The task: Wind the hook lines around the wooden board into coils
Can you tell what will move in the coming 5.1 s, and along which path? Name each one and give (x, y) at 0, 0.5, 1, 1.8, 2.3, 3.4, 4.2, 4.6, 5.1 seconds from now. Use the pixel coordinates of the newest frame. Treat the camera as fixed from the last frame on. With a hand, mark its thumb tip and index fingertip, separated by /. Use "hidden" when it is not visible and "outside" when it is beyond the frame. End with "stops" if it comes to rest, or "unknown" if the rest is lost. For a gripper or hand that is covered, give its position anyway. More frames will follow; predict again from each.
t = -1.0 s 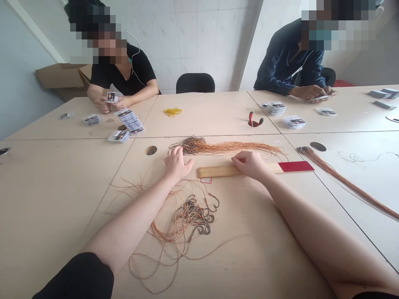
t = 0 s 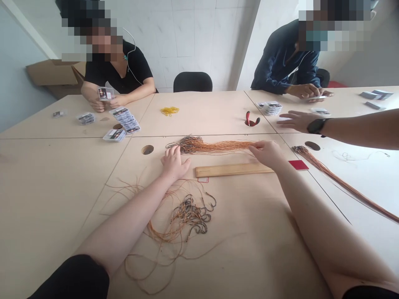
orange line with metal hook: (198, 185) (198, 185) (198, 185) (197, 195) (202, 201) (227, 178) (231, 172) stops
left hand: (188, 159)/(181, 147) (191, 159)/(190, 150) (202, 173)/(204, 166) (204, 177)/(204, 169) (204, 178)/(204, 169) (206, 178)/(206, 168) (206, 178)/(206, 169) (207, 178)/(207, 169) (203, 174)/(207, 168)
right hand: (251, 147)/(250, 149) (244, 150)/(243, 149) (213, 189)/(211, 194) (222, 190)/(225, 192) (249, 190)/(248, 189) (216, 170)/(211, 172) (208, 171)/(203, 170) (207, 173)/(202, 170) (209, 170)/(206, 171)

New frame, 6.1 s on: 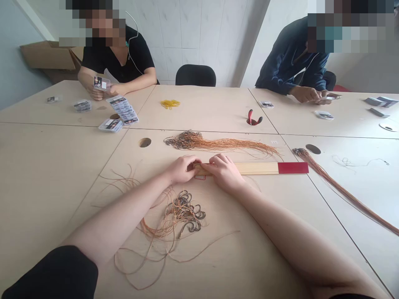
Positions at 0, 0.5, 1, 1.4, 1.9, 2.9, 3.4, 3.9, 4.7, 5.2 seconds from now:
left hand: (199, 170)/(203, 165) (196, 165)/(199, 160) (192, 168)/(199, 159) (194, 168)/(198, 166) (192, 168)/(196, 168) stops

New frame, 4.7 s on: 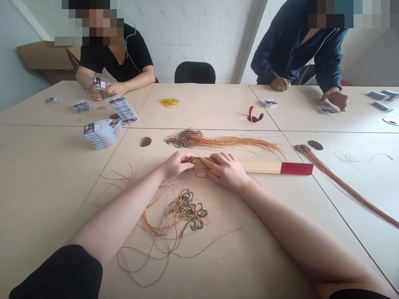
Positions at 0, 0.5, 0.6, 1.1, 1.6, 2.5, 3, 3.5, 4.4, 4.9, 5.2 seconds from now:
left hand: (194, 166)/(196, 167) (195, 168)/(197, 168) (196, 169)/(198, 168) (195, 170)/(200, 169) (196, 165)/(203, 162) (195, 161)/(204, 158) (196, 163)/(204, 159) (201, 171)/(202, 172) (195, 165)/(193, 168) (196, 166)/(192, 170) (197, 165)/(196, 169)
right hand: (208, 171)/(202, 160) (209, 169)/(204, 161) (209, 169)/(205, 162) (211, 167)/(206, 165) (212, 165)/(209, 162) (212, 166)/(211, 164) (212, 166)/(211, 164) (213, 165)/(208, 163) (208, 171)/(204, 159) stops

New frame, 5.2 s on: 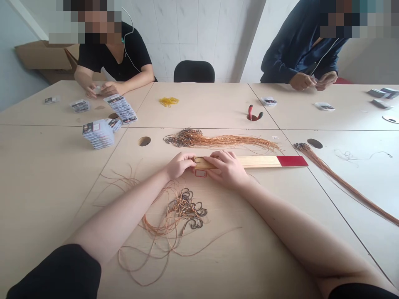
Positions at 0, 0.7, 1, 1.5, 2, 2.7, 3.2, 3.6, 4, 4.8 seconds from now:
left hand: (196, 164)/(195, 168) (195, 163)/(195, 167) (197, 162)/(197, 169) (196, 166)/(193, 174) (196, 175)/(193, 178) (202, 174)/(200, 177) (199, 163)/(197, 167) (201, 163)/(202, 164) stops
right hand: (208, 170)/(204, 159) (208, 169)/(204, 158) (210, 168)/(205, 159) (212, 171)/(206, 164) (211, 173)/(207, 170) (212, 170)/(207, 171) (209, 168)/(205, 157) stops

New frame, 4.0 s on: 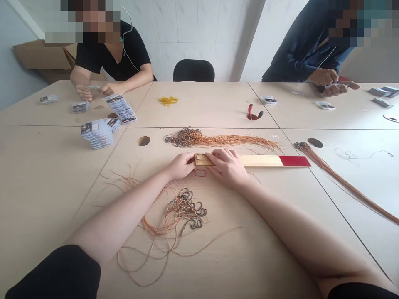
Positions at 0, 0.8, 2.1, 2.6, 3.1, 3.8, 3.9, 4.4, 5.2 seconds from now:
wooden board with red end: (252, 160) (252, 160) (258, 157) (259, 161) (254, 164) (259, 168) (260, 168) (263, 169) (256, 165)
orange line with metal hook: (233, 162) (233, 162) (243, 155) (244, 159) (234, 163) (239, 169) (240, 169) (242, 170) (236, 166)
left hand: (200, 163)/(202, 165) (199, 164)/(201, 165) (201, 163)/(196, 168) (199, 164)/(195, 169) (196, 167)/(201, 150) (194, 169)/(194, 169) (193, 167)/(193, 167) (196, 173)/(198, 173) (200, 172)/(194, 172)
right hand: (209, 167)/(205, 154) (209, 167)/(205, 154) (224, 163)/(218, 144) (229, 168)/(223, 148) (211, 166)/(208, 155) (213, 171)/(210, 160) (216, 172)/(211, 161) (215, 173)/(211, 163) (210, 169)/(206, 160)

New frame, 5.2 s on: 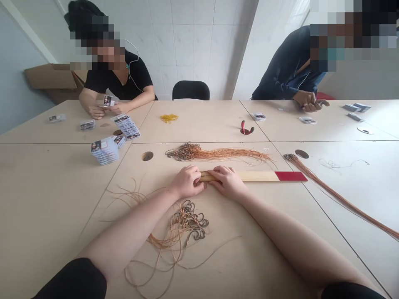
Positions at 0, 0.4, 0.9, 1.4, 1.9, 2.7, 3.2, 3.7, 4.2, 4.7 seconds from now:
orange line with metal hook: (236, 177) (237, 177) (236, 177) (236, 177) (236, 177) (229, 172) (222, 159) (222, 157) (223, 157) hidden
left hand: (203, 183)/(197, 184) (202, 181)/(197, 183) (200, 178)/(198, 177) (200, 179)/(199, 178) (201, 178)/(201, 178) (200, 175)/(203, 168) (189, 164)/(188, 159) (189, 164)/(185, 157) (189, 163)/(185, 156) (197, 173)/(199, 168)
right hand: (212, 181)/(208, 172) (211, 181)/(207, 172) (212, 182)/(208, 177) (213, 182)/(207, 181) (214, 183)/(205, 180) (218, 178)/(211, 172) (239, 160)/(233, 161) (255, 156)/(253, 157) stops

